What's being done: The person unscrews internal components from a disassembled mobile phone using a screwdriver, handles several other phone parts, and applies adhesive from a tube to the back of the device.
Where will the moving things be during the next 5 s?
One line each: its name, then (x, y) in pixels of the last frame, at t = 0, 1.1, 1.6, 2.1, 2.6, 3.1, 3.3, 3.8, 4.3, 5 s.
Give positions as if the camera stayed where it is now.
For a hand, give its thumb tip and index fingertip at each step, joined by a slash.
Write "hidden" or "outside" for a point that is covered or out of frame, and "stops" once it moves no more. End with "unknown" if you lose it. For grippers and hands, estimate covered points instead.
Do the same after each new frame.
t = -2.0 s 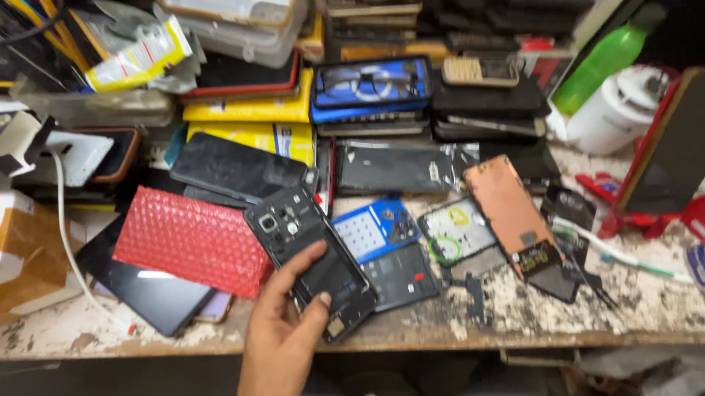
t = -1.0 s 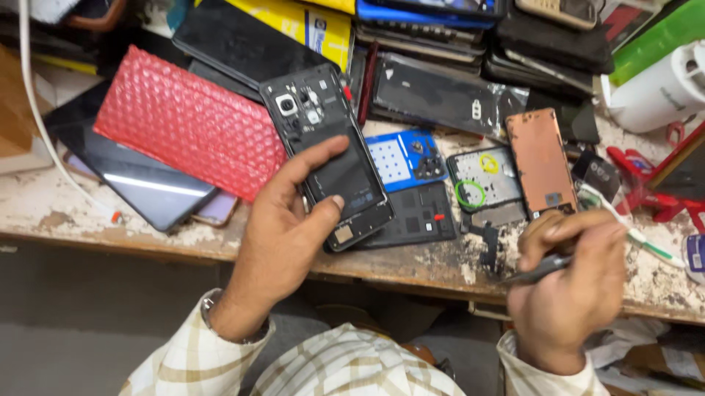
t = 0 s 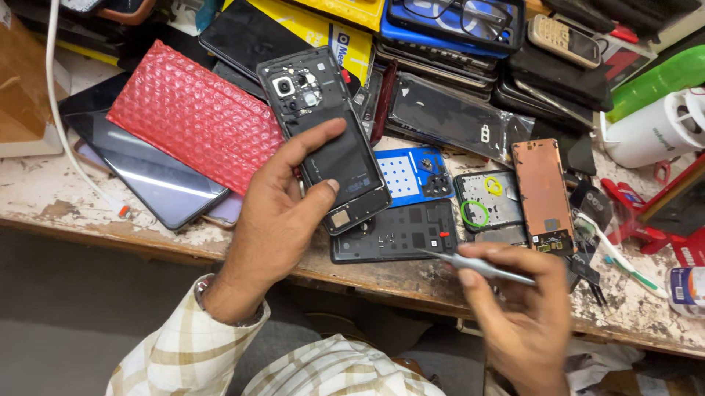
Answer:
black smartphone with back cover removed: (324, 140) (360, 154) (369, 153) (365, 153) (363, 155) (360, 157) (357, 153) (357, 152) (357, 153) (325, 145)
silver precision screwdriver: (476, 265) (440, 254) (430, 250) (421, 247) (420, 248) (414, 243) (412, 240) (408, 238) (408, 233) (438, 255)
left hand: (336, 189)/(342, 127) (358, 197)/(375, 143) (365, 200)/(385, 143) (364, 199)/(381, 142) (362, 200)/(380, 143) (365, 201)/(375, 143) (364, 194)/(374, 138) (366, 188)/(377, 131) (365, 189)/(373, 132) (340, 178)/(342, 128)
right hand: (469, 277)/(496, 257) (429, 267)/(456, 247) (419, 263)/(443, 243) (421, 264)/(440, 246) (423, 264)/(439, 246) (420, 261)/(437, 239) (416, 258)/(442, 241) (427, 268)/(436, 237) (416, 259)/(428, 231) (435, 262)/(445, 249)

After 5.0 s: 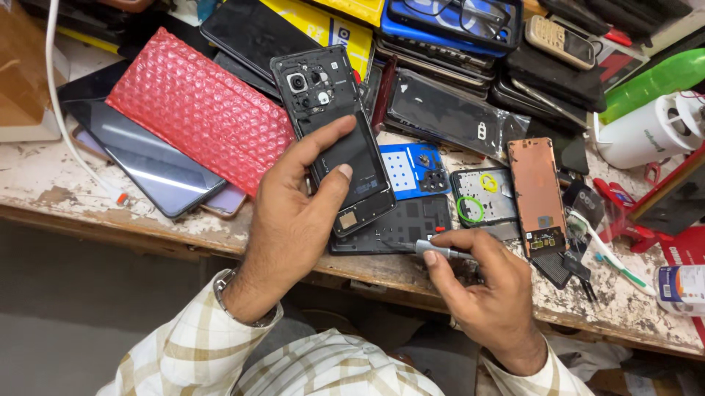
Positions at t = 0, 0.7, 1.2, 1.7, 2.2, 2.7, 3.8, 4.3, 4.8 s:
black smartphone with back cover removed: (333, 140) (377, 185) (383, 188) (382, 195) (372, 186) (365, 171) (386, 224) (390, 228) (391, 228)
silver precision screwdriver: (438, 251) (471, 227) (470, 231) (487, 223) (480, 240) (457, 253) (468, 220) (478, 220) (476, 220)
left hand: (346, 172)/(349, 123) (392, 210)/(401, 196) (398, 210)/(403, 203) (389, 204)/(384, 149) (370, 192)/(366, 133) (364, 195)/(377, 148) (391, 239)/(405, 206) (394, 241)/(409, 209) (398, 234)/(413, 202)
right hand: (436, 257)/(446, 245) (473, 239)/(495, 220) (468, 242)/(488, 224) (489, 234)/(513, 219) (486, 250)/(505, 235) (465, 265)/(477, 249) (473, 237)/(481, 220) (487, 234)/(512, 222) (483, 241)/(501, 220)

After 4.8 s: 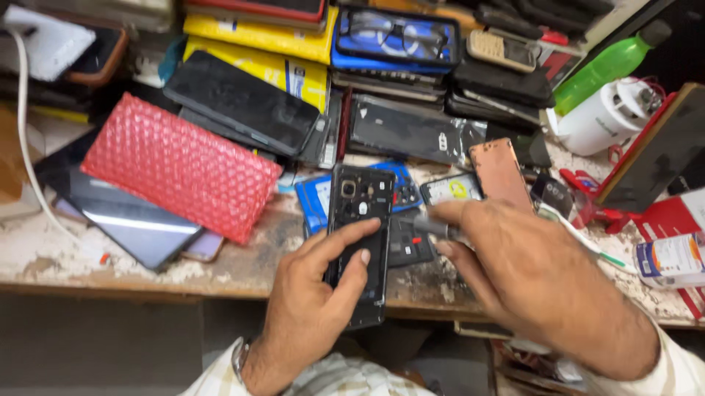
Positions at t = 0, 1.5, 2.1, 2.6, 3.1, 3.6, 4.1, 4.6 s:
black smartphone with back cover removed: (359, 245) (310, 233) (317, 233) (358, 243) (365, 246) (373, 254) stops
silver precision screwdriver: (436, 227) (426, 240) (418, 260) (444, 263) (440, 269) (439, 247) (433, 244) (429, 243)
left hand: (366, 251)/(376, 217) (318, 246)/(324, 213) (326, 241)/(334, 218) (370, 254)/(377, 235) (374, 257)/(381, 248) (374, 265)/(388, 246) stops
right hand: (445, 245)/(458, 223) (421, 248)/(429, 229) (413, 269)/(420, 252) (445, 271)/(456, 251) (439, 276)/(449, 258) (442, 259)/(455, 241) (433, 256)/(441, 240) (440, 262)/(453, 230)

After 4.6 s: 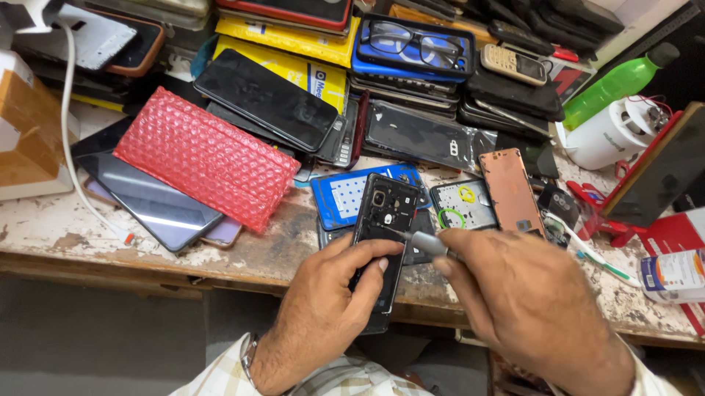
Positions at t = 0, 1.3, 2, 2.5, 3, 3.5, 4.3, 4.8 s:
black smartphone with back cover removed: (380, 252) (375, 253) (347, 237) (305, 225) (362, 246) (364, 247) (377, 267) (380, 270)
silver precision screwdriver: (431, 244) (424, 235) (442, 226) (419, 256) (441, 266) (438, 271) (474, 224) (465, 225)
left hand: (380, 264)/(395, 248) (376, 261)/(390, 243) (349, 245)/(358, 224) (312, 232)/(317, 209) (375, 254)/(380, 240) (375, 258)/(380, 250) (384, 277)/(394, 252) (388, 282)/(399, 258)
right hand: (441, 263)/(455, 233) (434, 264)/(447, 242) (437, 240)/(447, 218) (418, 264)/(424, 249) (445, 276)/(460, 261) (443, 282)/(453, 264) (482, 237)/(493, 222) (464, 238)/(478, 218)

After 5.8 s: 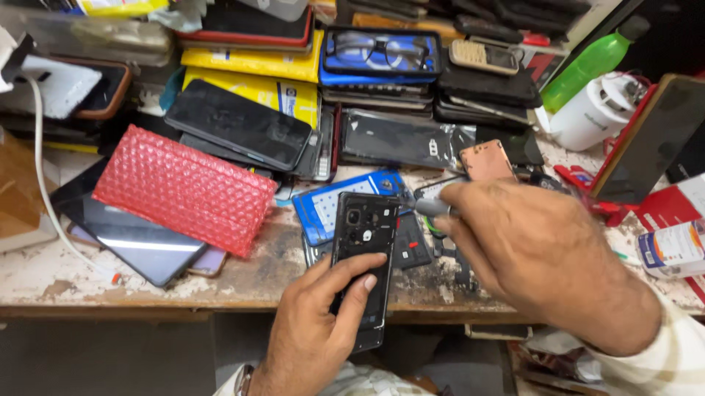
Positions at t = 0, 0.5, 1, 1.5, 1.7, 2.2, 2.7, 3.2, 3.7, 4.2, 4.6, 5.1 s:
black smartphone with back cover removed: (361, 272) (359, 271) (361, 276) (273, 245) (285, 248) (321, 249) (345, 249) (343, 251) (355, 264) (357, 265) (355, 267) (313, 257)
silver precision screwdriver: (433, 207) (427, 201) (421, 206) (414, 255) (407, 263) (418, 254) (420, 253) (427, 254) (445, 211) (442, 208) (436, 197) (391, 178)
left hand: (367, 280)/(378, 259) (365, 276)/(376, 255) (364, 283)/(375, 260) (280, 253)/(281, 226) (292, 252)/(294, 227) (334, 254)/(338, 234) (356, 254)/(360, 244) (353, 256)/(360, 247) (361, 274)/(367, 267) (363, 274)/(369, 270) (362, 274)/(366, 268) (324, 270)/(329, 260)
right hand: (443, 218)/(464, 200) (440, 225)/(453, 203) (419, 226)/(429, 191) (412, 261)/(415, 246) (403, 269)/(406, 254) (415, 260)/(419, 243) (418, 262)/(425, 242) (427, 262)/(435, 244) (446, 219)/(454, 206) (437, 219)/(445, 196) (450, 211)/(458, 181) (407, 206)/(421, 173)

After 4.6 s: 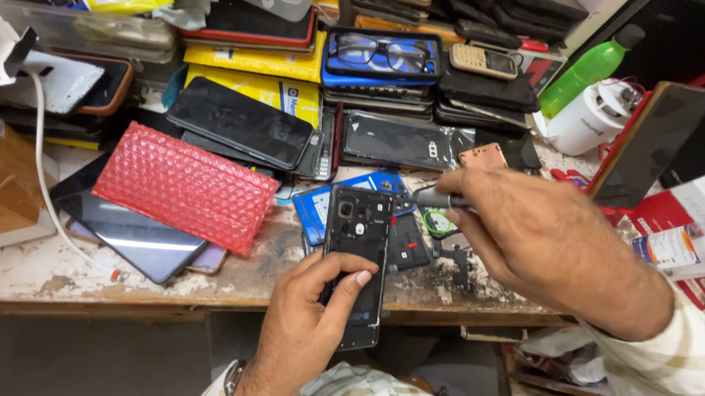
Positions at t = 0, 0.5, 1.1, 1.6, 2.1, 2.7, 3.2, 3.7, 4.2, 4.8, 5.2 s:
black smartphone with back cover removed: (355, 266) (314, 255) (292, 248) (311, 255) (341, 251) (348, 258) (349, 260) (349, 261) (352, 263) stops
silver precision screwdriver: (436, 198) (393, 177) (364, 166) (376, 170) (446, 265) (423, 274) (418, 276) (417, 276) (418, 276) (441, 228) (439, 230)
left hand: (362, 274)/(366, 267) (324, 269)/(329, 259) (304, 259)/(309, 249) (319, 264)/(324, 255) (351, 260)/(354, 254) (355, 263)/(360, 257) (357, 265)/(361, 259) (356, 266)/(360, 260) (361, 271)/(365, 257) (357, 275)/(339, 203) (359, 278)/(343, 206)
right hand: (450, 212)/(458, 182) (408, 206)/(423, 173) (372, 185)/(388, 162) (375, 186)/(384, 158) (453, 270)/(466, 251) (424, 282)/(434, 262) (416, 288)/(428, 274) (418, 288)/(428, 274) (420, 288)/(429, 273) (444, 242)/(448, 228) (436, 246)/(443, 218)

